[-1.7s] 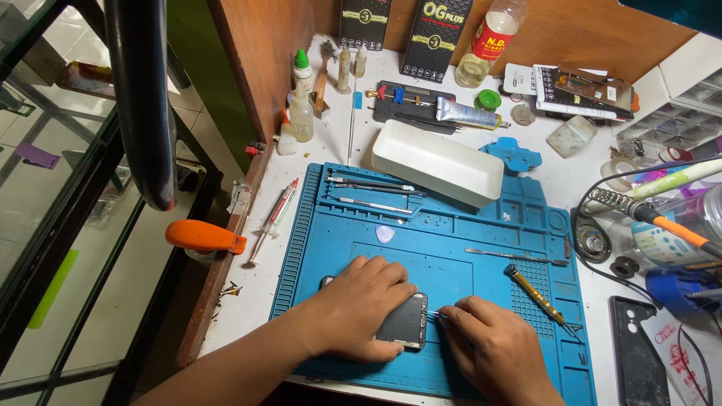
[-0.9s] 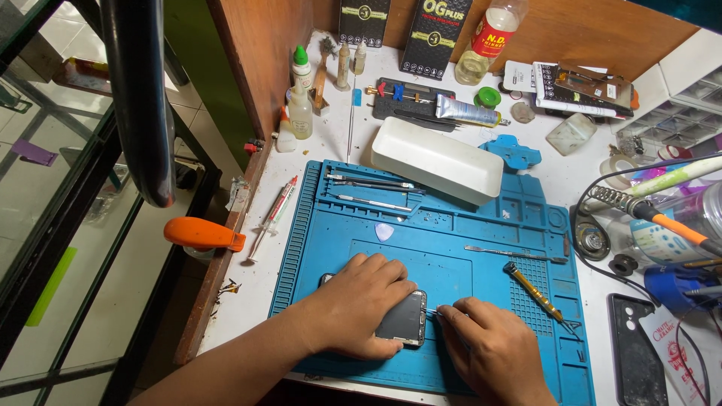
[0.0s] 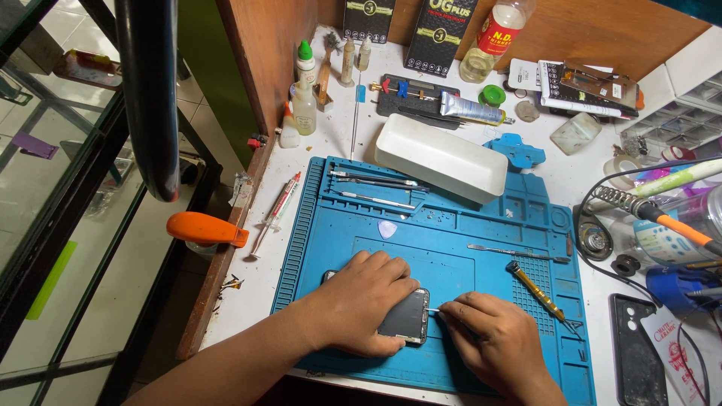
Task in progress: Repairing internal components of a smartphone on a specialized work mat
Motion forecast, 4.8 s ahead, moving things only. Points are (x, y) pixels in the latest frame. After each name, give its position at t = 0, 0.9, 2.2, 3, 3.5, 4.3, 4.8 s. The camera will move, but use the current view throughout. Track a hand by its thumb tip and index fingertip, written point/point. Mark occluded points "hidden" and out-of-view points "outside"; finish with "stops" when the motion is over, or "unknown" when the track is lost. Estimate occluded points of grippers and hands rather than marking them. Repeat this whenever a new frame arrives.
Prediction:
right hand: (444, 318)/(439, 310) (441, 314)/(440, 306) (444, 312)/(445, 299) (444, 310)/(445, 303) (447, 316)/(448, 307) (454, 322)/(452, 322) (456, 313)/(455, 318)

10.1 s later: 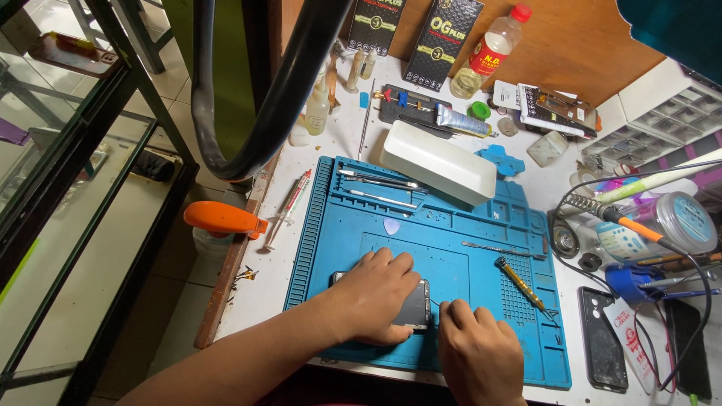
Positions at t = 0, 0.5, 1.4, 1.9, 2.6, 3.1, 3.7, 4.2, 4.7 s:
dark metal tweezers: (437, 303) (441, 300) (442, 297) (444, 302) (446, 300) (446, 296) (458, 277) (477, 279) (477, 279)
right hand: (456, 312)/(455, 322) (452, 309)/(453, 318) (451, 304)/(452, 315) (457, 313)/(453, 325) (453, 308)/(452, 319) (453, 306)/(451, 313) (451, 294)/(447, 278) (440, 299)/(431, 293) (433, 290)/(436, 310)

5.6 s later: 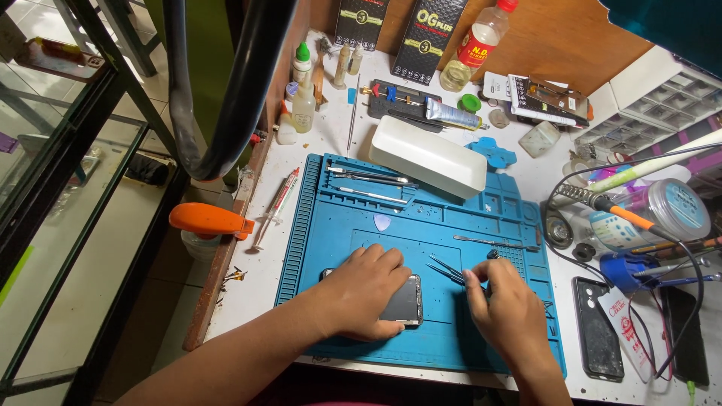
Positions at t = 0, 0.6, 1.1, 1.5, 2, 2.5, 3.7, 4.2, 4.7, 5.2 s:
dark metal tweezers: (460, 277) (451, 281) (446, 308) (445, 308) (441, 300) (441, 297) (434, 292) stops
right hand: (467, 280)/(478, 271) (461, 306)/(448, 289) (441, 317)/(444, 318) (444, 320)/(450, 328) (438, 314)/(446, 321) (437, 309)/(446, 319) (439, 306)/(444, 317) (439, 301)/(444, 310) stops

